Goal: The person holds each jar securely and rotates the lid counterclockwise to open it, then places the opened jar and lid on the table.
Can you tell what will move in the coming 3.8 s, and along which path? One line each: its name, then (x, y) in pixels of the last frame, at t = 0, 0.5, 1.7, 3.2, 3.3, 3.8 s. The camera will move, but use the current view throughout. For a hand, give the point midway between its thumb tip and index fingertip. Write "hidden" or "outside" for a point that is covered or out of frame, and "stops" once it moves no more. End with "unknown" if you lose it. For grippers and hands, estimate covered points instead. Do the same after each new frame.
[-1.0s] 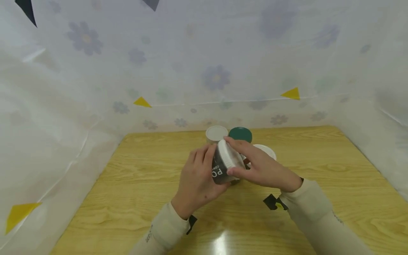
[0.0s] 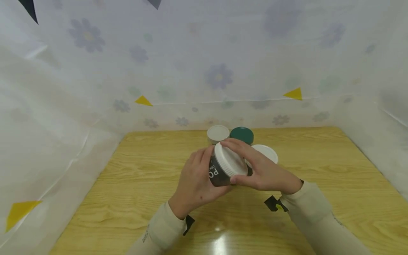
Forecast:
short clear jar with white lettering: (217, 174) (216, 172) (220, 174) (221, 177) (221, 177) (224, 178)
white screw lid: (230, 160) (230, 160) (233, 161) (235, 164) stops
right hand: (226, 161) (235, 148) (233, 161) (235, 162) (237, 161) (240, 155)

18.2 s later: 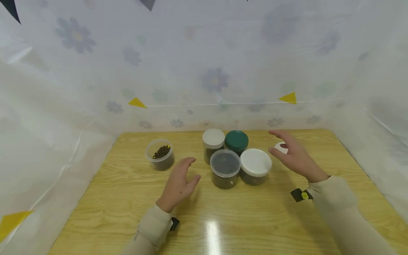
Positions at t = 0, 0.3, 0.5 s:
left hand: (200, 167) (210, 170) (215, 170)
right hand: (271, 140) (259, 148) (254, 152)

